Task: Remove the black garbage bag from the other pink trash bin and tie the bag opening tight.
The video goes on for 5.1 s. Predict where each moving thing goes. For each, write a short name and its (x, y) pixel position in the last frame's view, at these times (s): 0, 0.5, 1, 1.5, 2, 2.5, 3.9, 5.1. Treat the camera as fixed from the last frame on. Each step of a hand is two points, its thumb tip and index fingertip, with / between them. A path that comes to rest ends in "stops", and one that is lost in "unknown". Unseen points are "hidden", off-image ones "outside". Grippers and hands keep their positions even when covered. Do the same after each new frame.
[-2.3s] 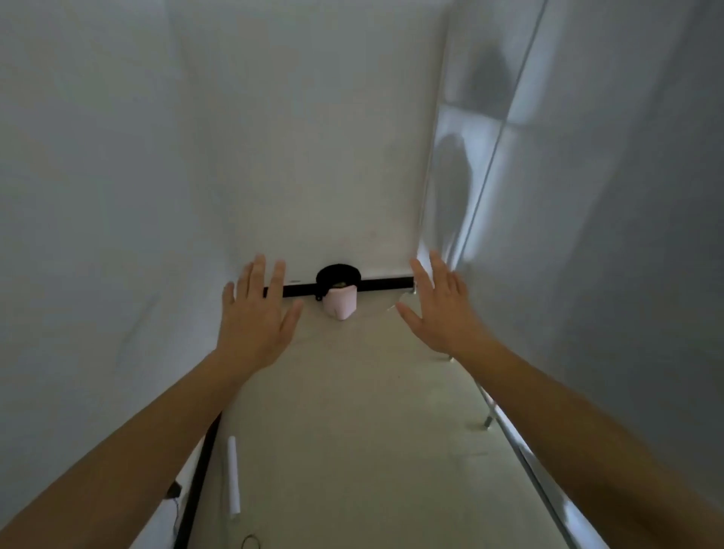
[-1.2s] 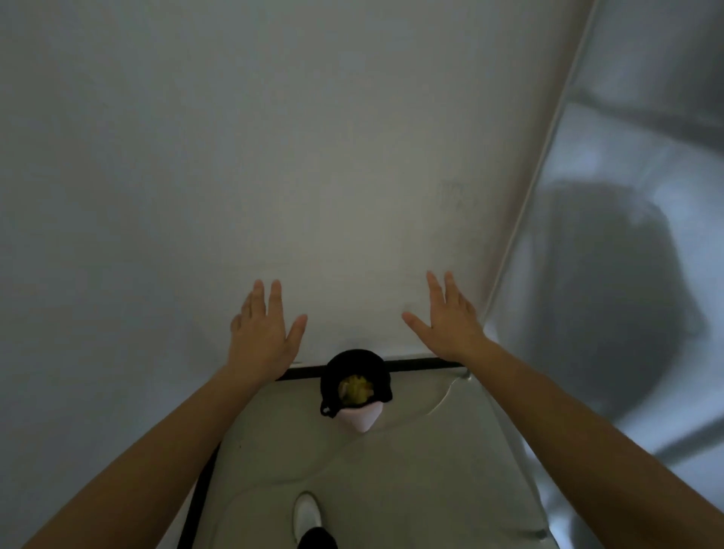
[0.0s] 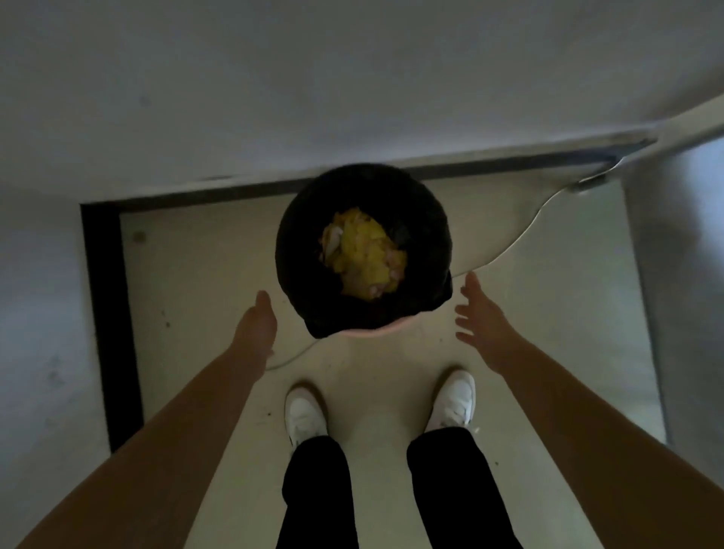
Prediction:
black garbage bag with yellow food scraps: (364, 249) (363, 244) (350, 245) (230, 333) hidden (140, 440) (218, 361) (220, 381)
left hand: (260, 292)/(261, 312) (273, 280)/(279, 273) (264, 222)/(273, 223) outside unknown
right hand: (466, 275)/(450, 299) (452, 248)/(439, 247) (457, 187)/(445, 182) (568, 44)/(583, 137) unknown

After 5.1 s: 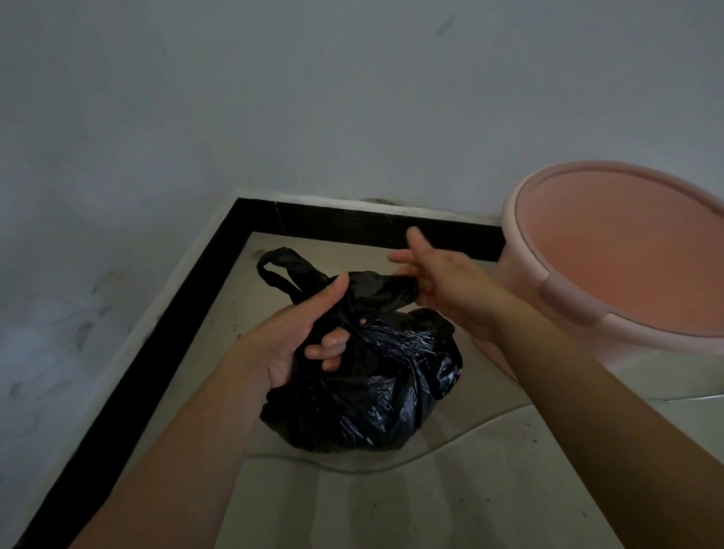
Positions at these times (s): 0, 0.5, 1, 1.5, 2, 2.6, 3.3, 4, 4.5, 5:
black garbage bag with yellow food scraps: (364, 376) (367, 372) (330, 367) (350, 380) (358, 379) (360, 366) (368, 363) (360, 317) (367, 381) (383, 392)
left hand: (349, 276)/(339, 342) (339, 268)/(374, 305) (308, 251)/(314, 274) (321, 261)/(328, 288) (304, 252)/(312, 284) (253, 287)/(269, 305) (334, 285)/(330, 316) (314, 222)/(340, 225) (356, 342)/(365, 316) (358, 306)/(391, 335)
right hand: (401, 239)/(383, 262) (400, 244)/(393, 257) (402, 311)/(393, 272) (379, 309)/(373, 308) (396, 280)/(373, 302) (428, 282)/(416, 291) (387, 300)/(390, 305) (403, 258)/(390, 267) (376, 332)/(381, 334) (378, 262)/(363, 273)

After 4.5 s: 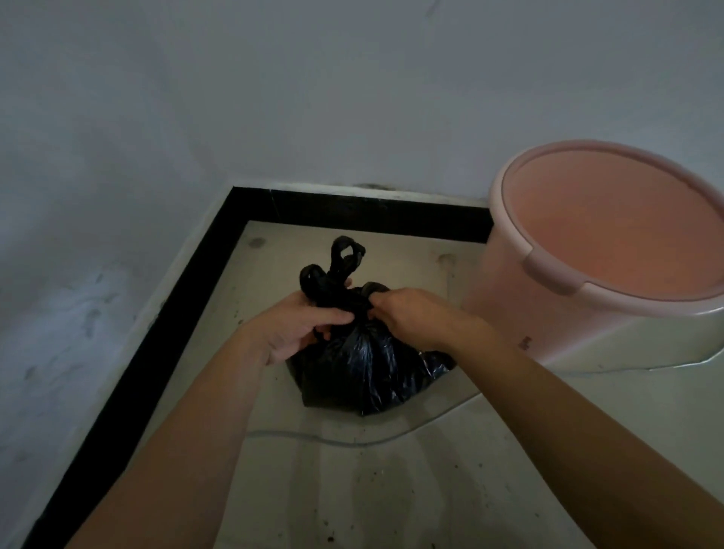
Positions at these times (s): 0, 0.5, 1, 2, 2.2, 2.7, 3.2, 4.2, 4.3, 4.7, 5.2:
black garbage bag with yellow food scraps: (364, 357) (380, 365) (368, 355) (376, 364) (363, 371) (365, 363) (368, 361) (359, 346) (357, 348) (338, 262) hidden
left hand: (353, 320)/(361, 295) (353, 285)/(386, 312) (307, 262)/(316, 296) (351, 319)/(329, 303) (327, 307)/(319, 300) (337, 308)/(342, 296) (337, 307)/(334, 286) (304, 306)/(285, 305) (305, 309)/(297, 323) (260, 223)/(266, 229) unknown
right hand: (372, 310)/(377, 313) (371, 242)/(357, 255) (414, 234)/(395, 245) (380, 306)/(361, 303) (371, 318)/(360, 318) (359, 328)/(363, 316) (354, 339)/(355, 328) (393, 308)/(412, 286) (395, 311)/(417, 302) (386, 237)/(387, 226) unknown

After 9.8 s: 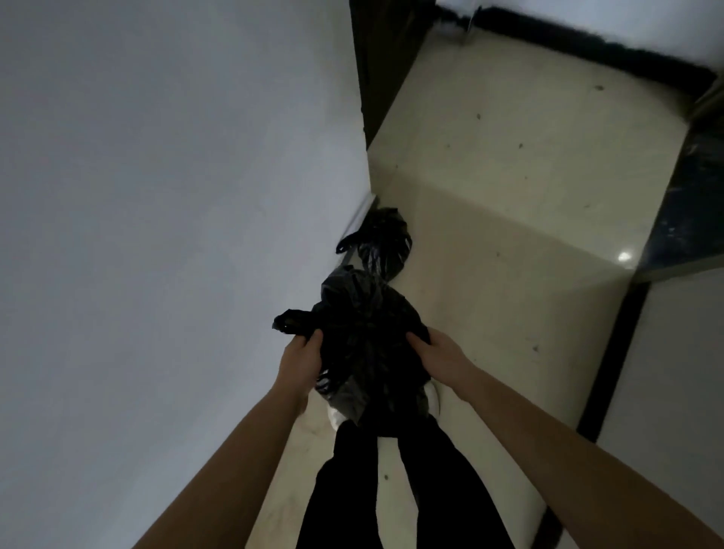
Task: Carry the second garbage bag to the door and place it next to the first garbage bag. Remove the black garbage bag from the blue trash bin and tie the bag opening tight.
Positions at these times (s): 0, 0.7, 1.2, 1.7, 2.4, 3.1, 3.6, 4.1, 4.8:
black garbage bag with yellow food scraps: (368, 349) (355, 305) (355, 307) (355, 307) hidden hidden hidden hidden hidden
left hand: (320, 328)/(325, 331) (334, 301)/(339, 302) (324, 255)/(323, 245) unknown
right hand: (405, 329)/(397, 328) (377, 308)/(374, 307) (390, 260)/(394, 262) unknown

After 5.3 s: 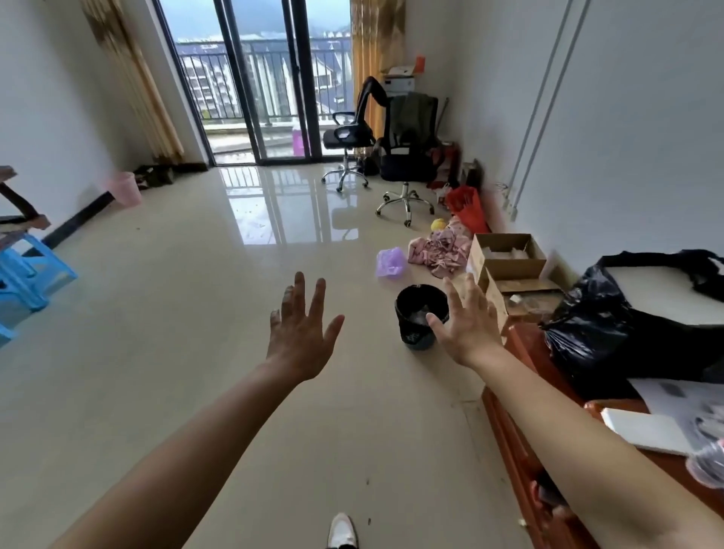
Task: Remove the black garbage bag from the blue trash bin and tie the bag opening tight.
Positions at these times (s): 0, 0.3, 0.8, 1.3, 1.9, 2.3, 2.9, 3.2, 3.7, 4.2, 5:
black garbage bag with plastic wrappers: (420, 310) (420, 310) (420, 310) (420, 310) (409, 306) (404, 310) (405, 291) (406, 285) (408, 274) (406, 242) (339, 252)
blue plastic trash bin: (420, 328) (420, 328) (420, 328) (420, 328) (409, 310) (404, 306) (404, 273) stops
left hand: (339, 316)/(317, 278) (361, 240)/(345, 217) (405, 235)/(389, 229) (409, 298)/(391, 303) (386, 297)/(384, 301) (367, 308)/(361, 321) (381, 286)/(381, 289) (384, 279)/(384, 284) (390, 260)/(391, 266) (364, 235)/(365, 233) (314, 251)/(313, 250)
right hand: (429, 314)/(448, 280) (445, 247)/(462, 220) (460, 238)/(473, 230) (445, 284)/(456, 282) (424, 317)/(424, 329) (432, 313)/(427, 317) (432, 300)/(434, 298) (428, 282)/(427, 282) (427, 267)/(425, 271) (433, 221)/(431, 226) (358, 235)/(358, 241)

